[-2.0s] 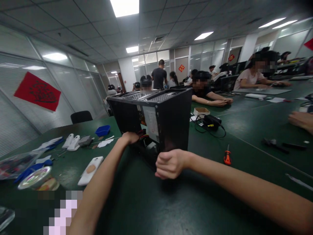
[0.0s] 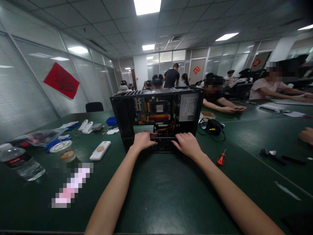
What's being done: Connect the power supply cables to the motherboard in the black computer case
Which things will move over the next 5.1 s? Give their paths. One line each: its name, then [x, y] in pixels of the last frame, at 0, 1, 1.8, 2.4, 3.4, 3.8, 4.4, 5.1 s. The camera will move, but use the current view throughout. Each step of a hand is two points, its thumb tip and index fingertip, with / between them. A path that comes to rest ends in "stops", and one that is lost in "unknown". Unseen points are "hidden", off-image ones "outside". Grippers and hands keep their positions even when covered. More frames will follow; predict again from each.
multicolored power supply cable bundle: [160, 132] [158, 124] [153, 124] [154, 127] [153, 123] [153, 123] [157, 122] [165, 129]
left hand: [156, 142]/[150, 136] [154, 134]/[156, 117] [150, 128]/[153, 118] [151, 129]/[155, 120] [153, 129]/[155, 117] [155, 130]/[155, 117] [152, 118]/[153, 115] [156, 125]/[158, 124]
right hand: [173, 140]/[178, 139] [158, 117]/[160, 120] [151, 123]/[152, 128] [151, 126]/[152, 130] [151, 127]/[149, 128] [151, 127]/[153, 129] [155, 114]/[152, 116] [172, 125]/[172, 124]

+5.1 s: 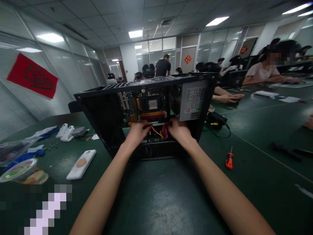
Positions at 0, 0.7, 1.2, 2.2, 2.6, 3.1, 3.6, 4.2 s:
black computer case: [152, 116] [152, 116] [152, 116] [152, 116] [152, 116] [152, 116] [152, 116] [150, 128]
multicolored power supply cable bundle: [160, 131] [155, 132] [152, 134] [153, 133] [152, 133] [154, 132] [157, 135] [157, 135]
left hand: [150, 127]/[152, 125] [149, 126]/[151, 124] [149, 127]/[148, 127] [152, 126]/[151, 129] [151, 124]/[149, 129] [150, 124]/[149, 129] [145, 128]/[145, 133] [141, 141]/[143, 137]
right hand: [169, 125]/[168, 123] [163, 128]/[163, 127] [160, 131]/[159, 129] [158, 124]/[156, 123] [158, 124]/[155, 124] [160, 126]/[156, 125] [164, 130]/[167, 130] [169, 150]/[176, 151]

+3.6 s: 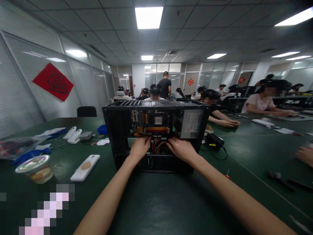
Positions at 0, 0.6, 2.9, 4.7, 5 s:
black computer case: [155, 135] [158, 140] [122, 154] [145, 147] [166, 144]
left hand: [150, 140]/[150, 145] [146, 151]/[148, 148] unknown
right hand: [167, 144]/[170, 144] [170, 163]/[177, 165] [83, 192]/[85, 195] [114, 198]/[117, 191] [141, 203]/[137, 185]

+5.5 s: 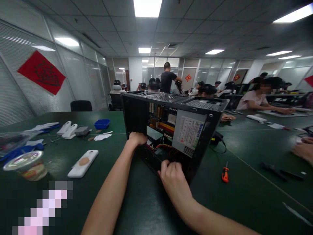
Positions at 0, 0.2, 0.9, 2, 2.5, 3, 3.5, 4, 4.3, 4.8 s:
black computer case: [169, 135] [168, 136] [165, 136] [172, 131] stops
multicolored power supply cable bundle: [162, 146] [162, 146] [162, 146] [162, 146] [162, 146] [162, 146] [162, 146] [172, 146] [170, 140] [184, 137]
left hand: [148, 137]/[143, 139] [147, 136]/[142, 140] [147, 138]/[140, 142] [164, 156]/[153, 154] [163, 160]/[154, 155] [165, 159]/[155, 155] [166, 160]/[154, 158] [165, 161]/[153, 158] [165, 158]/[155, 157] [177, 137]/[175, 127]
right hand: [164, 169]/[169, 165] [160, 166]/[166, 161] [162, 167]/[166, 158] [187, 159]/[188, 154] [189, 158]/[190, 155] [191, 158]/[190, 154] [189, 158]/[189, 154] [157, 151]/[159, 152] [163, 141]/[163, 140] [176, 133]/[172, 138]

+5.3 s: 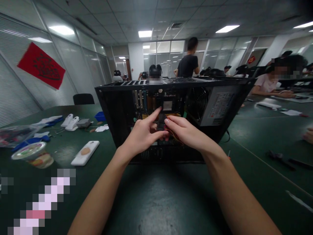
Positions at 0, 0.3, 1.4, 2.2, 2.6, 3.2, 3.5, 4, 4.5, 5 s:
multicolored power supply cable bundle: [167, 129] [163, 131] [161, 137] [172, 133] [166, 136] stops
left hand: [167, 134]/[163, 111] [163, 138]/[163, 123] [159, 146]/[160, 127] [156, 134]/[157, 129] [162, 137]/[161, 138] [162, 137]/[160, 142] [162, 136]/[162, 136] [162, 128]/[161, 131] [162, 130]/[161, 133] [159, 132]/[160, 135]
right hand: [162, 120]/[164, 131] [158, 131]/[157, 134] [164, 132]/[157, 128] [172, 124]/[167, 122] [166, 128]/[166, 128] [165, 129]/[164, 128] [164, 127]/[164, 127] [168, 126]/[165, 125] [168, 129]/[166, 127] [168, 129]/[167, 128]

